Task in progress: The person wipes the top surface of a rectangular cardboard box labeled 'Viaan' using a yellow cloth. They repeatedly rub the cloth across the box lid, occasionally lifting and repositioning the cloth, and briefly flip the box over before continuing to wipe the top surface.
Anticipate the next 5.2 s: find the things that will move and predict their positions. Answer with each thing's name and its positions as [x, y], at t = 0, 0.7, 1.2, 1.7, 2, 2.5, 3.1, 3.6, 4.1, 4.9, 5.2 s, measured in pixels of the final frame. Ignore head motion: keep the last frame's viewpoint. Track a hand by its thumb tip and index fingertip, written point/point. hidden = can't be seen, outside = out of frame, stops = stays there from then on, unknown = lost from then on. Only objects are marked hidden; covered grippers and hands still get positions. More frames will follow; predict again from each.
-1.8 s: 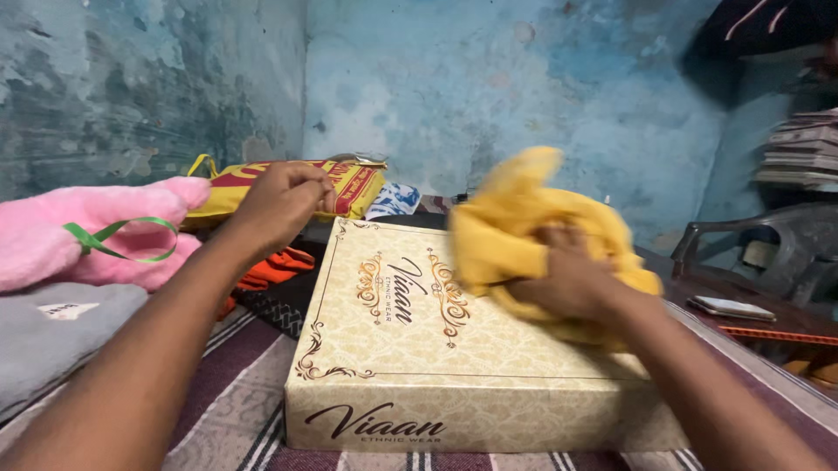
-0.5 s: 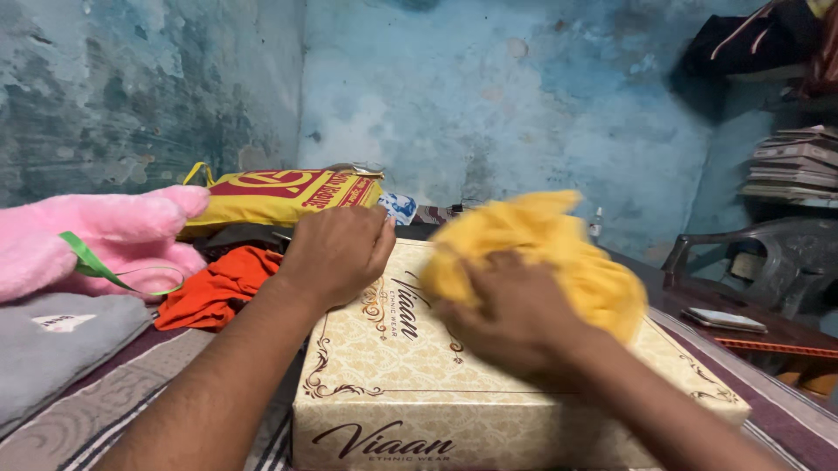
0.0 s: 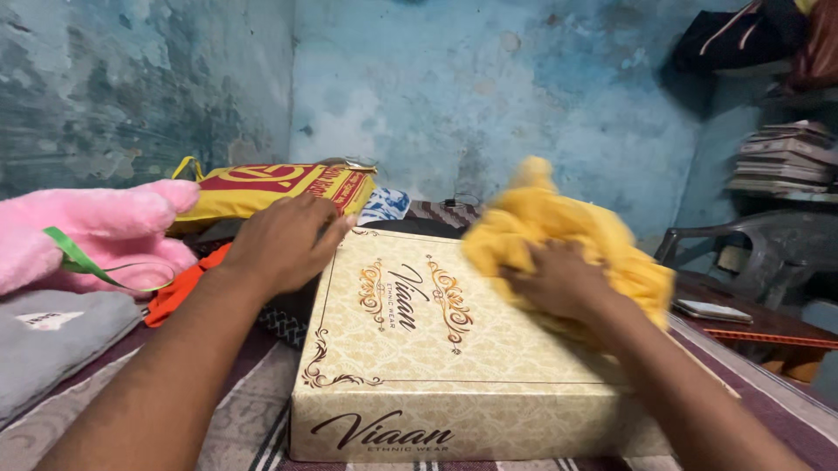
yellow cloth: [563, 251] [446, 300] [648, 297] [440, 253] [597, 271] [491, 285] [433, 290] [351, 261] [371, 278] [422, 303] [317, 260]
left hand: [347, 222]/[327, 223] [355, 238]/[346, 233] [368, 244]/[354, 241] [347, 247]/[347, 221] [369, 220]/[370, 184] [503, 170]/[471, 131] [564, 362]/[528, 250] [463, 284]/[439, 226] [493, 315]/[450, 248] [557, 348]/[518, 274] [398, 272]/[351, 201]
right hand: [501, 275]/[529, 254] [372, 347]/[385, 303] [564, 283]/[579, 265] [423, 303]/[413, 253] [545, 277]/[556, 257] [475, 235]/[462, 225] [557, 245]/[541, 230] [590, 275]/[571, 262] [577, 259]/[572, 271] [570, 267]/[572, 276] [564, 267]/[568, 276]

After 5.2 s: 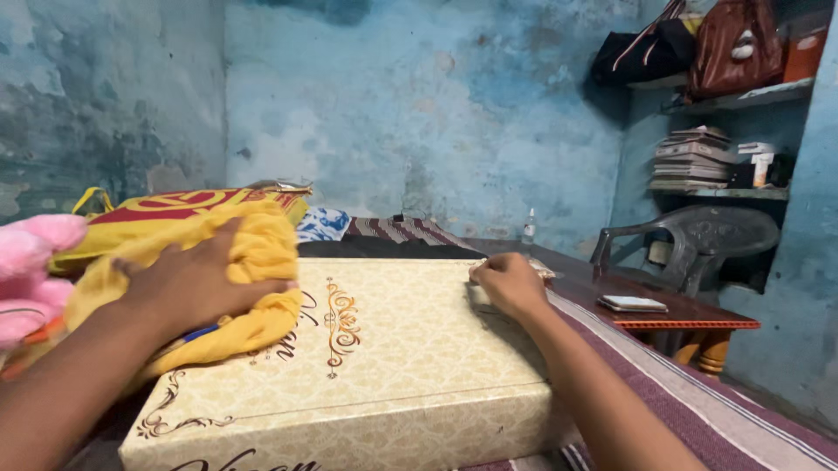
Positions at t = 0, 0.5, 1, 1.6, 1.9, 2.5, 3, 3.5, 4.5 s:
yellow cloth: [196, 288] [300, 314] [280, 339] [465, 255] [442, 267] [496, 260] [358, 303] [499, 289] [552, 315]
left hand: [290, 293]/[240, 221] [412, 359]/[413, 285] [291, 318]/[328, 251] [289, 261]/[302, 269] [285, 242]/[273, 238] [284, 254]/[294, 250] [274, 220]/[265, 233] [318, 264]/[293, 251] [315, 271]/[233, 247]
right hand: [472, 272]/[479, 280] [466, 254]/[481, 268] [311, 369]/[295, 276] [472, 290]/[482, 249] [359, 319]/[387, 250] [455, 287]/[463, 253] [226, 416]/[273, 308] [473, 326]/[481, 275] [510, 310]/[550, 282]

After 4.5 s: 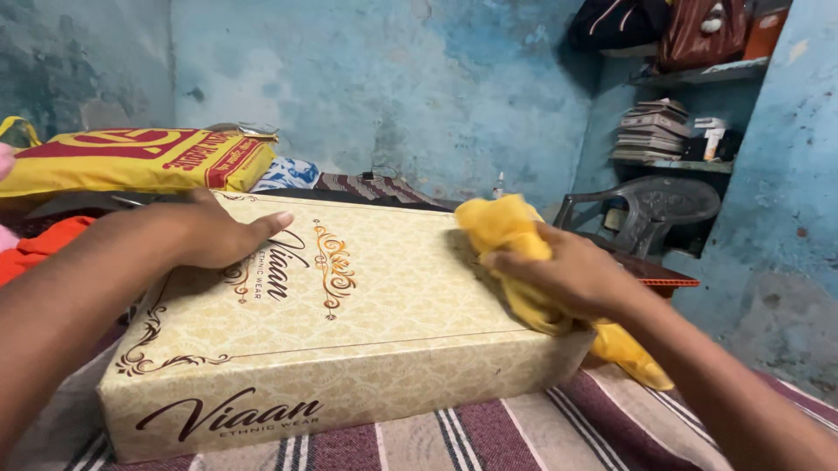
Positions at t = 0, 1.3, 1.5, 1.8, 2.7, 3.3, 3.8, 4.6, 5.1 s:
yellow cloth: [537, 268] [452, 232] [515, 239] [436, 247] [477, 232] [486, 237] [487, 232] [474, 244] [411, 225]
left hand: [288, 216]/[193, 188] [265, 215]/[199, 196] [271, 215]/[199, 198] [255, 238]/[202, 193] [253, 223]/[195, 195] [257, 230]/[201, 206] outside/[227, 41] outside outside
right hand: [496, 262]/[535, 236] [381, 282]/[400, 244] [465, 250]/[494, 210] [339, 298]/[346, 238] [376, 286]/[398, 231] [421, 249]/[446, 205] [426, 245]/[452, 208] [427, 259]/[452, 216] [265, 260]/[298, 213]

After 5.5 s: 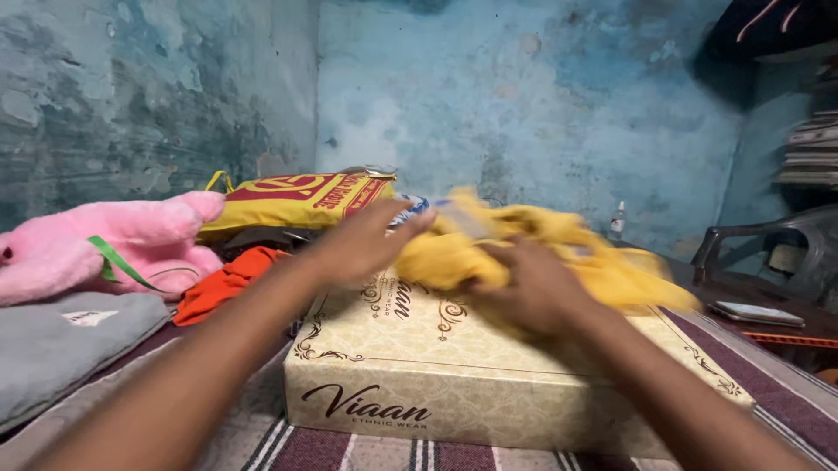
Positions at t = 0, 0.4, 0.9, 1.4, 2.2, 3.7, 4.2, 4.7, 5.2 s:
yellow cloth: [530, 259] [583, 268] [526, 248] [525, 282] [383, 267] [442, 306] [594, 271] [489, 293] [616, 266]
left hand: [438, 220]/[419, 217] [412, 230]/[392, 227] [424, 242]/[380, 217] [460, 235]/[431, 202] [454, 305]/[414, 236] [454, 218]/[449, 205] [413, 281]/[435, 265] [436, 246]/[426, 211] [450, 250]/[420, 197]
right hand: [463, 294]/[478, 245] [482, 290]/[502, 247] [468, 281]/[489, 234] [410, 323]/[428, 283] [582, 283]/[635, 278] [426, 333]/[448, 220] [595, 280]/[579, 249] [412, 347]/[444, 280] [565, 283]/[586, 245]

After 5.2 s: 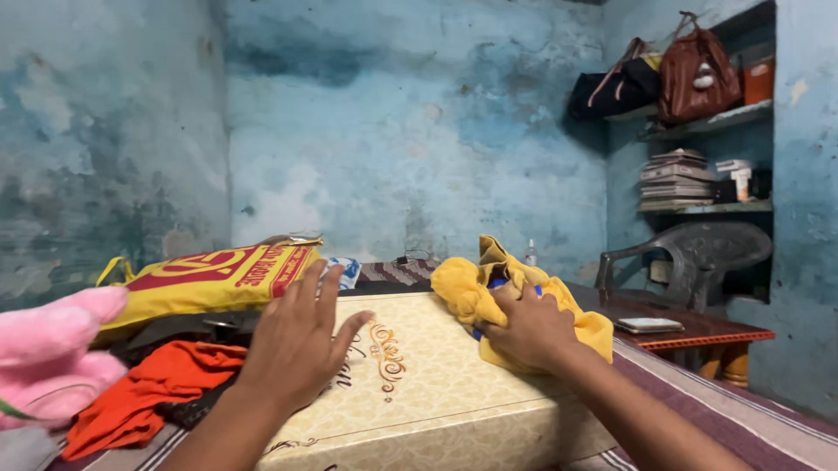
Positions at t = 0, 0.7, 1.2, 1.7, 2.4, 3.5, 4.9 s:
yellow cloth: [517, 307] [407, 308] [526, 312] [375, 372] [525, 334] [402, 327] [440, 297]
left hand: [364, 315]/[332, 265] [369, 322]/[329, 267] [366, 319]/[325, 293] [288, 278]/[292, 294] [337, 331]/[350, 304] [327, 345]/[318, 289] [372, 326]/[315, 295]
right hand: [477, 329]/[492, 290] [359, 336]/[372, 288] [485, 333]/[502, 291] [322, 449]/[326, 384] [509, 381]/[502, 318] [372, 360]/[386, 315] [410, 318]/[416, 286]

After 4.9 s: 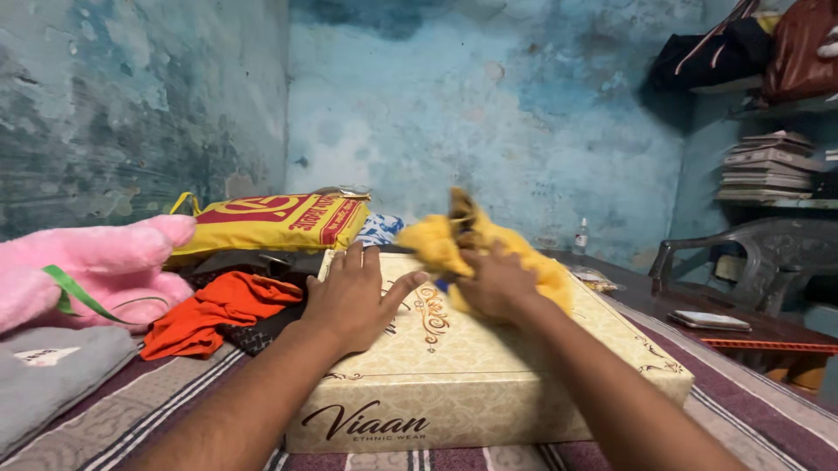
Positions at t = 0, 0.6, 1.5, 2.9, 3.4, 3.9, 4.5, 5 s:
yellow cloth: [487, 264] [504, 267] [350, 340] [525, 274] [511, 269] [411, 278] [548, 287] [446, 303]
left hand: [422, 281]/[367, 247] [361, 222]/[333, 244] [310, 229]/[311, 242] [368, 281]/[367, 269] [356, 263]/[361, 244] [405, 268]/[374, 188] [404, 271]/[383, 185] [402, 271]/[402, 196]
right hand: [455, 281]/[463, 251] [470, 287]/[475, 259] [347, 419]/[322, 378] [488, 295]/[497, 271] [449, 297]/[462, 266] [367, 305]/[374, 261] [509, 312]/[522, 284] [413, 351]/[418, 324]

